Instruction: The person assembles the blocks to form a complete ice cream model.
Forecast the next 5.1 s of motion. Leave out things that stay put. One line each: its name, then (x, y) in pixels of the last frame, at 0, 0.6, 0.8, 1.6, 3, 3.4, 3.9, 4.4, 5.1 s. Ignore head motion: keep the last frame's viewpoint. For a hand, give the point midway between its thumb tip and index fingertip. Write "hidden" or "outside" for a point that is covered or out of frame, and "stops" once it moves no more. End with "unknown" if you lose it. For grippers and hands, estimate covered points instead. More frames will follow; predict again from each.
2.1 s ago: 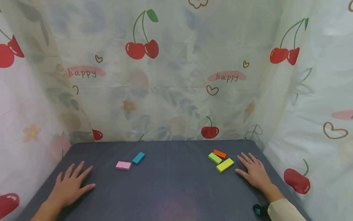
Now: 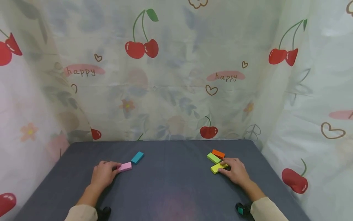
pink block: (125, 167) (127, 169) (130, 169) (143, 169) (163, 168) (166, 168) (171, 169) stops
long yellow block: (219, 167) (215, 168) (213, 169) (206, 169) (188, 176) (182, 178) (178, 181) (175, 182) (175, 183)
left hand: (123, 166) (125, 168) (127, 168) (140, 168) (160, 167) (163, 167) (168, 167) stops
right hand: (218, 164) (215, 167) (214, 168) (208, 171) (190, 179) (184, 182) (179, 185) (176, 187) (175, 187)

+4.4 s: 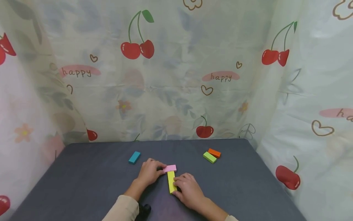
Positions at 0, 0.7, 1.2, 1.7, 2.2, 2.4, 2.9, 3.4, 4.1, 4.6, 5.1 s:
left hand: (166, 167) (167, 166) (167, 167) (167, 167) (169, 167) (170, 170) (173, 175) (174, 179) stops
right hand: (172, 186) (172, 187) (172, 186) (172, 187) (173, 184) (177, 181) (185, 178) (189, 173) (197, 162) (204, 155) (209, 156)

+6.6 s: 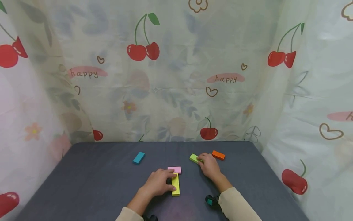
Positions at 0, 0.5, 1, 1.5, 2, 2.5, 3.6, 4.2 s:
lime green block: (196, 159) (188, 161) (180, 162) (176, 162) stops
right hand: (197, 159) (190, 160) (182, 161) (178, 162) (176, 163) (176, 163) (178, 161) (195, 160)

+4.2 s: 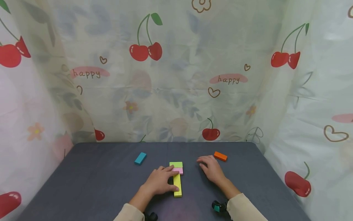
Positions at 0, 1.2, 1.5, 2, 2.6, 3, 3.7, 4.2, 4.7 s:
orange block: (221, 156) (220, 156) (219, 156) (213, 157) (202, 158) (193, 158) (183, 159) (178, 159) (176, 160)
right hand: (197, 161) (220, 154) (220, 156) (215, 156) (204, 157) (196, 157) (185, 158) (180, 158) (179, 158)

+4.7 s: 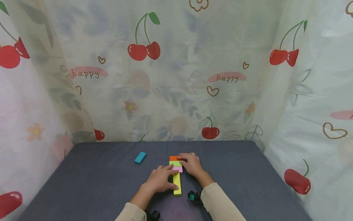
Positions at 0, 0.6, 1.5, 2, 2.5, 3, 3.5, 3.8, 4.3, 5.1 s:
right hand: (178, 157) (178, 157) (178, 163) (176, 166) stops

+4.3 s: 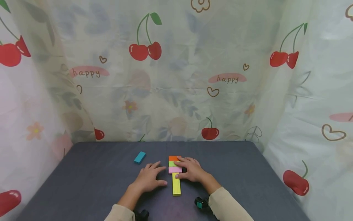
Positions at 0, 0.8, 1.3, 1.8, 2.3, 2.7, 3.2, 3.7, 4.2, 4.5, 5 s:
blue block: (140, 157) (141, 156) (141, 157) (148, 155) (158, 155) (160, 154) (165, 154) (170, 152) stops
left hand: (168, 173) (145, 162) (144, 161) (151, 160) (159, 161) (162, 160) (167, 159) (172, 159) stops

